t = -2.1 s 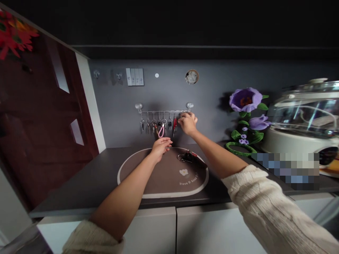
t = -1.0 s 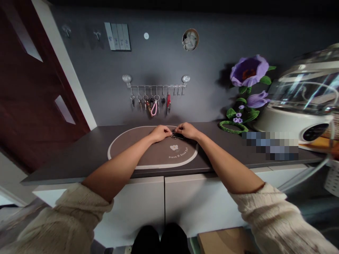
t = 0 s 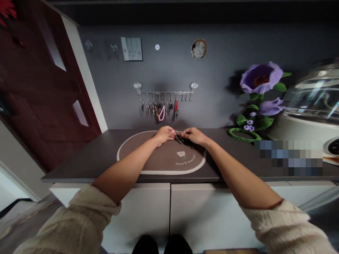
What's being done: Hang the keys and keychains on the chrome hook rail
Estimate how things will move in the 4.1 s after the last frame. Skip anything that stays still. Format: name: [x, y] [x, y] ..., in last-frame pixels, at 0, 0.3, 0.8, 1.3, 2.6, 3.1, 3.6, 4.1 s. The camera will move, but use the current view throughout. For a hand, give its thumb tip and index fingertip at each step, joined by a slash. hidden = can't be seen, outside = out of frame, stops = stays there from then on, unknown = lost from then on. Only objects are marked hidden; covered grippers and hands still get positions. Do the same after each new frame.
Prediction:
key bunch with silver tag: [179, 138] [177, 136] [174, 132] [174, 129] [183, 112] stops
left hand: [175, 131]/[174, 132] [173, 127]/[173, 129] [171, 122]/[171, 124] [173, 119]/[172, 120] [171, 120]/[171, 122] stops
right hand: [180, 135]/[181, 137] [179, 135]/[180, 137] [178, 130]/[177, 130] [177, 123]/[176, 124] [186, 106]/[187, 108] [187, 100]/[185, 100] [185, 103]/[184, 104] [184, 106]/[184, 106]

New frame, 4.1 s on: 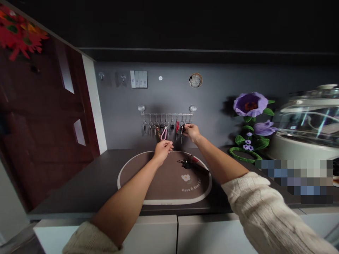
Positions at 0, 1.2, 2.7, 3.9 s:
key bunch with black fob: [187, 163] [186, 164] [179, 154] [182, 149]
left hand: [173, 142]/[173, 144] [181, 160]/[181, 158] [179, 147]/[177, 145] [181, 140]/[179, 139]
right hand: [185, 127]/[184, 127] [185, 158]/[187, 159] [184, 149]/[184, 148] [183, 142]/[183, 143]

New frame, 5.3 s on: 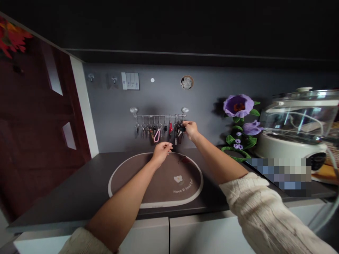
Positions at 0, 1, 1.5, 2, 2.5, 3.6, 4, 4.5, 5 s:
keys with reddish tag: [183, 159] [183, 159] [183, 159] [182, 160] [179, 158] [181, 151] [189, 137] [188, 128] [185, 129]
left hand: [172, 144]/[173, 145] [171, 145]/[172, 145] [175, 151]/[175, 151] [176, 156]/[176, 155] [174, 151]/[174, 150] [177, 146]/[176, 147] [176, 147]/[175, 148] stops
right hand: [183, 122]/[182, 123] [183, 129]/[183, 129] [184, 152]/[184, 154] [183, 156]/[183, 157] [180, 151]/[180, 153] [182, 145]/[182, 147] [190, 131]/[190, 135] [188, 123]/[187, 124] [185, 125]/[185, 126]

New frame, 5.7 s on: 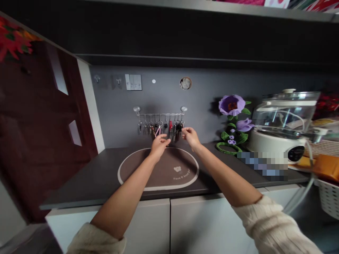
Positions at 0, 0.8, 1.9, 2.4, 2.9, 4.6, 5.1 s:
key bunch with silver tag: [175, 131] [175, 131] [175, 131] [177, 120] [178, 156] hidden hidden
key bunch with black fob: [179, 129] [179, 129] [181, 123] [183, 110] [178, 154] hidden [176, 156]
keys with reddish tag: [182, 131] [182, 131] [184, 124] [186, 111] hidden hidden hidden
small silver key set: [140, 128] [140, 128] hidden hidden hidden [140, 158] [140, 158]
keys with brown charm: [153, 131] [153, 131] hidden [154, 120] [146, 162] [145, 165] [145, 165]
black-headed key: [166, 126] [166, 126] [166, 126] [166, 126] [166, 126] [154, 156] [154, 157]
red keychain with keys: [171, 126] [171, 126] [173, 125] [175, 113] [175, 151] hidden hidden
left hand: [170, 139]/[167, 135] [142, 140]/[131, 129] unknown
right hand: [183, 129]/[183, 130] [179, 136]/[184, 125] [173, 120]/[178, 121] [175, 108]/[178, 108] [172, 153]/[174, 153] [156, 156]/[158, 156] [172, 126]/[173, 141]

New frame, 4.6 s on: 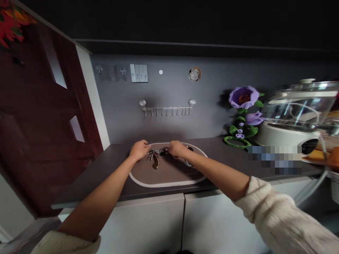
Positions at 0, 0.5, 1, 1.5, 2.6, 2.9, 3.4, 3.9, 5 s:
small silver key set: [150, 155] [150, 155] [150, 155] [150, 155] [153, 150] [153, 151] [153, 148] [150, 143] [149, 139]
left hand: [151, 145]/[149, 144] [140, 126]/[140, 142] [149, 131]/[147, 141] [150, 145]/[151, 144] [151, 152]/[151, 151] [152, 152]/[152, 150] [153, 144]/[152, 146] [152, 139]/[152, 141] [149, 132]/[150, 134]
right hand: [165, 151]/[169, 152] [184, 120]/[185, 136] [172, 126]/[174, 137] [156, 144]/[156, 146] [157, 147]/[156, 147] [156, 148]/[155, 150] [155, 145]/[155, 146] [153, 140]/[151, 138] [152, 134]/[151, 136]

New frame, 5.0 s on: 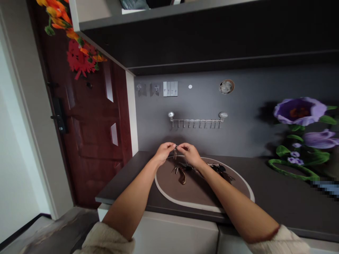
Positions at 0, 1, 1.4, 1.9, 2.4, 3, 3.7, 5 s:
small silver key set: [175, 152] [174, 138] [173, 134] stops
keys with brown charm: [182, 176] [182, 176] [182, 176] [182, 176] [182, 176] [181, 175] [179, 170] [181, 160]
left hand: [176, 145]/[176, 146] [168, 141]/[168, 144] [167, 141]/[168, 143] [172, 147]/[172, 148] [177, 160]/[177, 160] [178, 165]/[177, 167] [177, 158]/[177, 161] [177, 145]/[177, 146]

